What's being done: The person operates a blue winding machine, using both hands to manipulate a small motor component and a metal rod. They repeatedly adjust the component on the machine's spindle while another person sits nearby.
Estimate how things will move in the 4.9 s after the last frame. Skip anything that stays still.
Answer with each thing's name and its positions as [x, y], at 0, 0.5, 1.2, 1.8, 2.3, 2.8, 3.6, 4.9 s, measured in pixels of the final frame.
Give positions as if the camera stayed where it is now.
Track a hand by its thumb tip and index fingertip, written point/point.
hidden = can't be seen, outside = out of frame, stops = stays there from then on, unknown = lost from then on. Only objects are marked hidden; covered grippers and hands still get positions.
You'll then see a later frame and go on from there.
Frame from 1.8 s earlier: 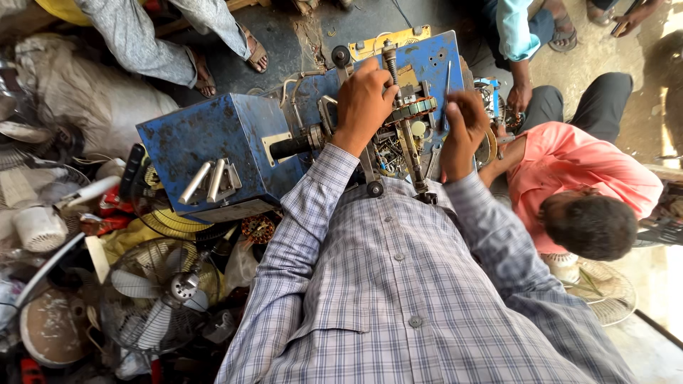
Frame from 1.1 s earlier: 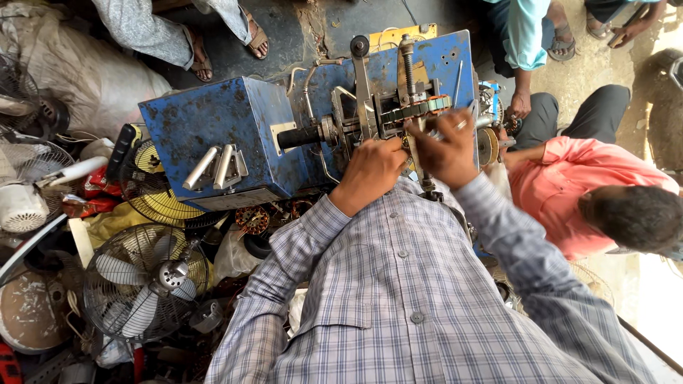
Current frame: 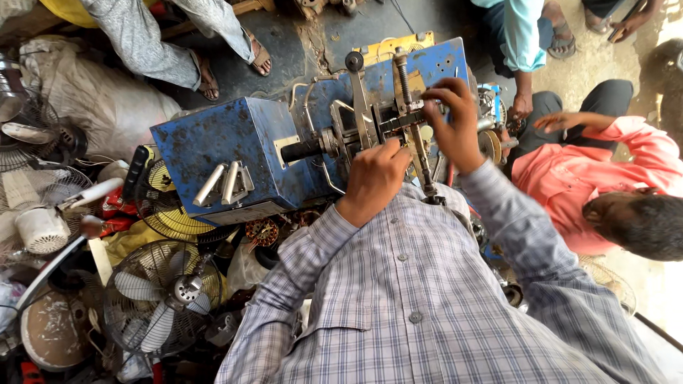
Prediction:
left hand: [406, 160]/[405, 158] [416, 158]/[404, 159] [399, 94]/[386, 93] [404, 151]/[403, 150] [392, 90]/[384, 97] [405, 180]/[396, 180] [414, 156]/[409, 158] [402, 143]/[399, 137]
right hand: [428, 106]/[426, 100] [416, 158]/[422, 139] [426, 125]/[428, 108] [417, 152]/[417, 143] [416, 119]/[410, 121] [411, 158]/[405, 145] [421, 107]/[415, 108] [423, 120]/[413, 111]

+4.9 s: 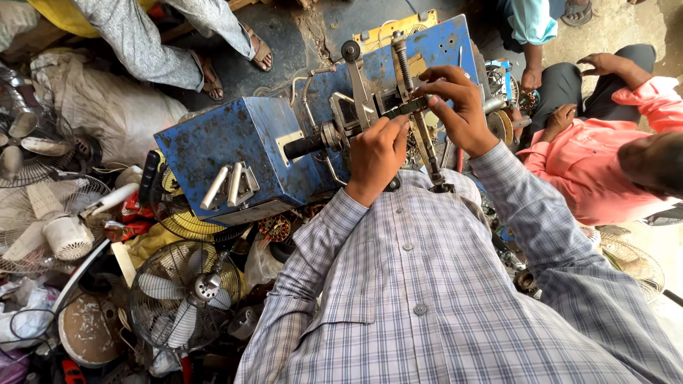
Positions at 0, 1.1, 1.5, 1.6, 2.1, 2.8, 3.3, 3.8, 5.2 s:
left hand: [407, 125]/[404, 118] [412, 78]/[406, 80] [395, 79]/[382, 84] [395, 79]/[384, 86] [423, 142]/[418, 139] [406, 63]/[394, 63] [421, 146]/[411, 141] [425, 142]/[416, 141] [412, 72]/[400, 72]
right hand: [428, 99]/[417, 90] [419, 116]/[416, 115] [420, 78]/[417, 86] [421, 74]/[417, 79] [421, 72]/[416, 85] [433, 103]/[435, 101] [418, 80]/[419, 80] [429, 97]/[418, 89] [425, 114]/[428, 114]

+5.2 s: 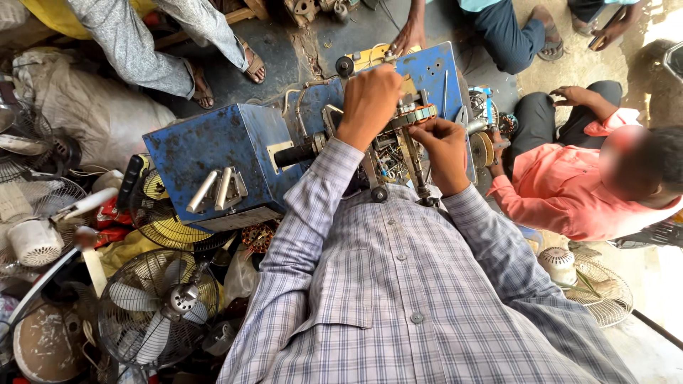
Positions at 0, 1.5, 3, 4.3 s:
left hand: [403, 90]/[393, 89] [408, 88]/[394, 88] [404, 133]/[399, 138] [419, 172]/[417, 162]
right hand: [414, 130]/[417, 130] [418, 127]/[422, 126] [412, 93]/[407, 107] [415, 113]/[415, 106]

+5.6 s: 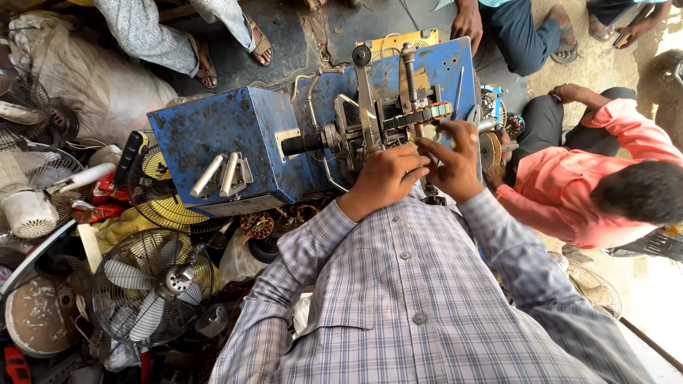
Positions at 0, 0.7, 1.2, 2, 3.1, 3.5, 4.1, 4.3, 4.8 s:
small motor stator with copper windings: [417, 116] [420, 115] [424, 111] [423, 116] [422, 116] [423, 113] [425, 116] [431, 111] [422, 112]
left hand: [423, 173]/[422, 163] [411, 81]/[400, 79] [418, 117]/[406, 116] [412, 59]/[405, 67] [423, 67]/[415, 71] [412, 110]/[406, 117] [415, 158]/[410, 159] [424, 91]/[416, 102] [412, 90]/[402, 99]
right hand: [426, 156]/[419, 139] [427, 126]/[428, 129] [437, 84]/[424, 99] [432, 123]/[438, 122] [426, 126]/[430, 127] [426, 88]/[420, 98] [425, 143]/[425, 138] [429, 134]/[431, 130] [435, 85]/[426, 98]

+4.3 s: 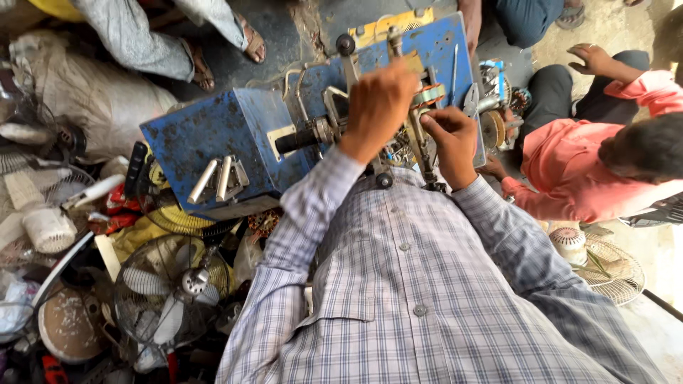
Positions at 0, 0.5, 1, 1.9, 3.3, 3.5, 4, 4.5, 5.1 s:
small motor stator with copper windings: [419, 99] [410, 102] [414, 100] [403, 102] [409, 101] [418, 100] [411, 101] stops
left hand: [410, 80]/[403, 92] [397, 81]/[388, 90] [405, 123]/[397, 131] [418, 148]/[413, 144] [409, 157]/[409, 148] [413, 115]/[401, 124] [402, 76]/[389, 78] [408, 137]/[398, 144] [403, 69]/[390, 70]
right hand: [421, 123]/[423, 119] [421, 72]/[414, 87] [418, 136]/[420, 125] [423, 83]/[418, 82] [420, 131]/[416, 119] [418, 128]/[424, 120] [420, 77]/[413, 88] [416, 139]/[416, 128] [420, 77]/[414, 91]

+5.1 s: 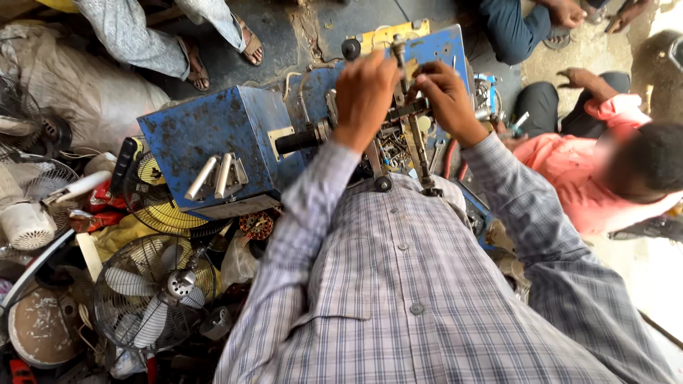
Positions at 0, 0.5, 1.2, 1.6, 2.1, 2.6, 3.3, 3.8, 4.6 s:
left hand: [405, 73]/[393, 74] [405, 138]/[397, 144] [403, 109]/[397, 111] [403, 120]/[394, 128] [402, 64]/[390, 66] [410, 143]/[401, 148] [407, 105]/[402, 109] [408, 129]/[402, 129] [403, 94]/[395, 96]
right hand: [421, 83]/[413, 96] [415, 140]/[416, 130] [415, 78]/[411, 90] [411, 135]/[415, 122] [425, 86]/[418, 91] [417, 140]/[417, 129] [424, 79]/[418, 93] [435, 135]/[440, 111] [435, 73]/[419, 90]

